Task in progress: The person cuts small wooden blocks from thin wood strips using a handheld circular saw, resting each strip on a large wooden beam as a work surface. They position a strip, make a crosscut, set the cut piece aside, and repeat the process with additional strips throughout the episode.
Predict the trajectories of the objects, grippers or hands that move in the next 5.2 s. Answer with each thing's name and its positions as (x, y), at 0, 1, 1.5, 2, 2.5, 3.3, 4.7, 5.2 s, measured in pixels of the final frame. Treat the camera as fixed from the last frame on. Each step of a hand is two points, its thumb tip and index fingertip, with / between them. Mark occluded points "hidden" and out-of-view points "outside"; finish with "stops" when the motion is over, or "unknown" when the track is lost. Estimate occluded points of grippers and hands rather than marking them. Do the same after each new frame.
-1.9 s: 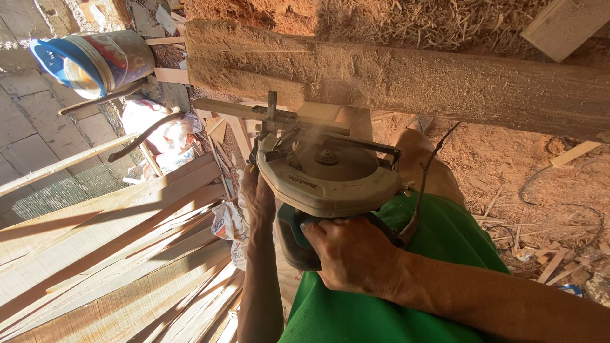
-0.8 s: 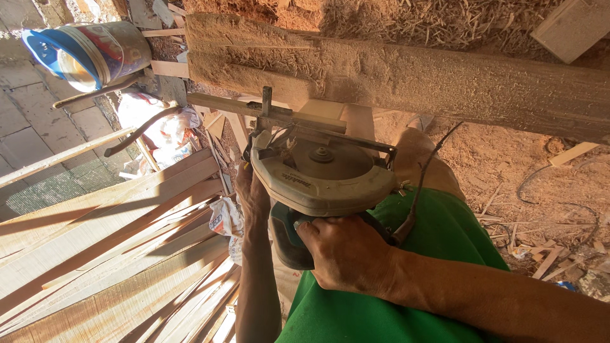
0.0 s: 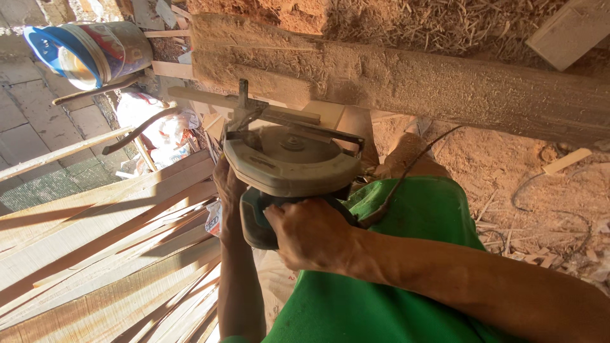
handheld circular saw: (289, 170) (463, 221) (526, 152) (514, 149) (518, 160) (520, 156) hidden hidden
short pale wooden plank: (324, 113) (324, 113) (342, 133) (289, 159) (256, 186) (293, 142) (264, 118) (264, 118)
short pale wooden plank: hidden (277, 137) (277, 137) (277, 137) (277, 137) (277, 137) (280, 89) (275, 89)
left hand: (238, 154)/(239, 148) (292, 166)/(319, 152) (312, 131)/(334, 120) (306, 193)/(283, 170) (287, 238)/(225, 215) (387, 102)/(324, 78) (316, 65)/(324, 77) (315, 58)/(316, 62)
right hand: (284, 237)/(283, 223) (448, 286)/(446, 247) (503, 196)/(518, 173) (496, 195)/(512, 176) (474, 205)/(490, 190) (473, 208)/(489, 181) unknown

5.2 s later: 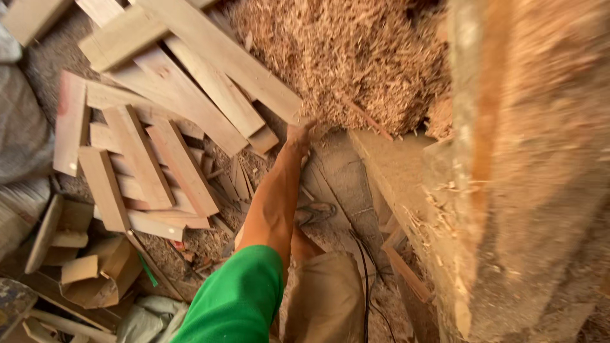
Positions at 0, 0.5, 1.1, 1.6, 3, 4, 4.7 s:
short pale wooden plank: (227, 55) (216, 122) outside outside outside stops
left hand: (322, 106)/(309, 99) (254, 184)/(247, 178) outside outside outside outside outside

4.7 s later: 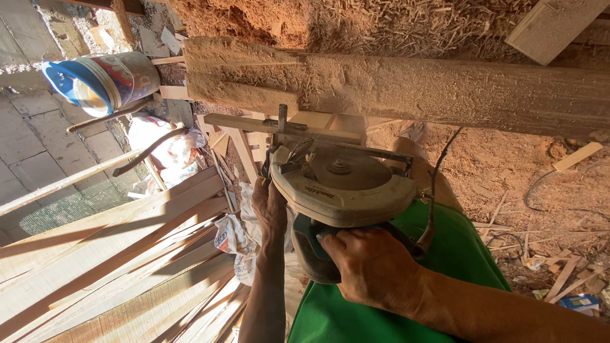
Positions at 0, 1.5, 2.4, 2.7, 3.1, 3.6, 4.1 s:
handheld circular saw: (338, 189) (323, 189) (312, 185) (309, 186) (307, 186) (302, 185) (291, 183)
left hand: (273, 178)/(280, 178) (260, 177)/(267, 179) (253, 175)/(259, 172) (252, 174)/(258, 174) (250, 174)/(256, 173) (247, 174)/(254, 175) (242, 174)/(247, 172)
right hand: (344, 271)/(329, 246) (324, 268)/(310, 242) (308, 265)/(299, 242) (306, 265)/(296, 240) (303, 264)/(294, 241) (296, 264)/(290, 243) (284, 256)/(280, 241)

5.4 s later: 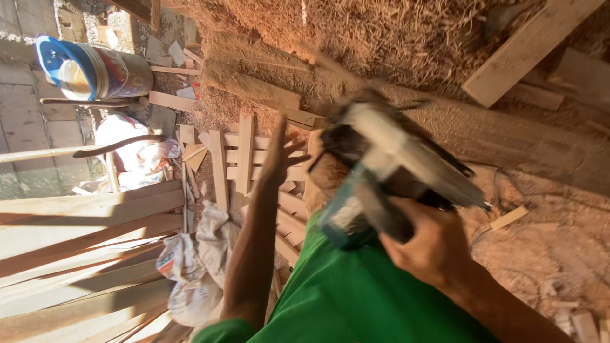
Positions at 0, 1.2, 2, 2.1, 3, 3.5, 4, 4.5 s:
handheld circular saw: (386, 167) (471, 196) (453, 195) (444, 184) (352, 178) (344, 180) (323, 188) (357, 181)
short pale wooden plank: (303, 119) (321, 156) (318, 126) (320, 125) (315, 107) stops
left hand: (281, 118)/(284, 119) (323, 186)/(319, 164) (304, 125)/(312, 118) (302, 126)/(311, 118) (298, 158)/(295, 169) (291, 154)/(293, 156) (274, 164)/(280, 164) (305, 156)/(307, 155)
right hand: (380, 230)/(384, 200) (457, 236)/(467, 227) (443, 237)/(452, 221) (437, 235)/(443, 213) (358, 230)/(349, 191) (350, 225)/(341, 197) (336, 228)/(332, 212) (362, 223)/(358, 196)

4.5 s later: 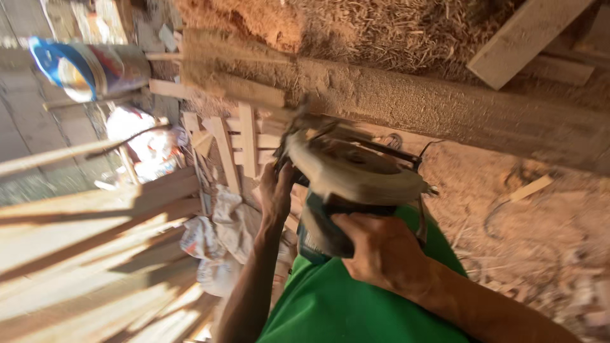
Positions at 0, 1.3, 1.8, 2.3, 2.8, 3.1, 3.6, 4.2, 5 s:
handheld circular saw: (348, 183) (439, 147) (407, 78) (406, 59) (402, 73) (410, 91) (400, 60) stops
short pale wooden plank: (281, 121) (282, 113) (279, 106) (281, 106) (286, 109) (293, 123) (291, 102) (277, 100) (281, 98)
wooden marking gauge: hidden outside outside outside outside outside outside outside (271, 71)
left hand: (289, 164)/(293, 161) (297, 121)/(302, 116) (295, 112)/(304, 121) (294, 110)/(299, 101) (290, 122)/(298, 119) (284, 134)/(291, 133) (322, 108)/(293, 105) (311, 76)/(260, 83) (310, 83)/(279, 72)
right hand: (339, 251)/(335, 222) (432, 196)/(440, 174) (409, 118)/(412, 99) (421, 101)/(418, 83) (423, 114)/(417, 88) (446, 129)/(452, 92) outside (443, 15)/outside (268, 89)/(258, 59)

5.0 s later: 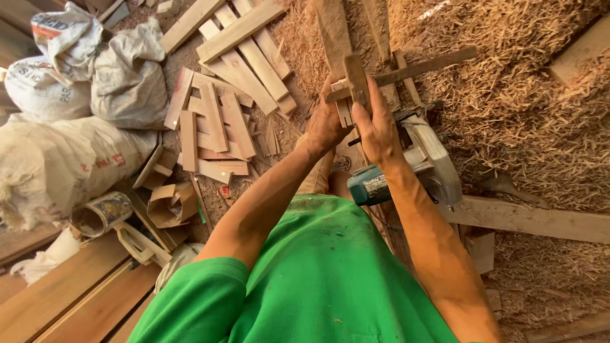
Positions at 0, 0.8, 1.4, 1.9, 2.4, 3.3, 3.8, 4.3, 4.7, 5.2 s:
handheld circular saw: (415, 167) (415, 167) (415, 167) (415, 167) (395, 179) (367, 244) (360, 238) (360, 225) stops
short pale wooden plank: (343, 107) (342, 108) (341, 107) (341, 113) (330, 120) stops
wooden marking gauge: (358, 84) (355, 82) (398, 93) (478, 184) stops
left hand: (361, 118)/(358, 88) (364, 117)/(349, 78) (359, 115)/(334, 76) (362, 141)/(346, 87) (327, 110)/(321, 96) (338, 148)/(327, 113) (349, 191)/(329, 178) (324, 170)/(324, 165) (327, 172)/(318, 173) (329, 172)/(318, 176)
right hand: (356, 104)/(369, 73) (354, 99)/(366, 69) (406, 105)/(409, 76) (479, 205)/(483, 201) (377, 215)/(397, 198) (334, 276)/(349, 265) (327, 271)/(344, 260) (328, 273)/(347, 258) stops

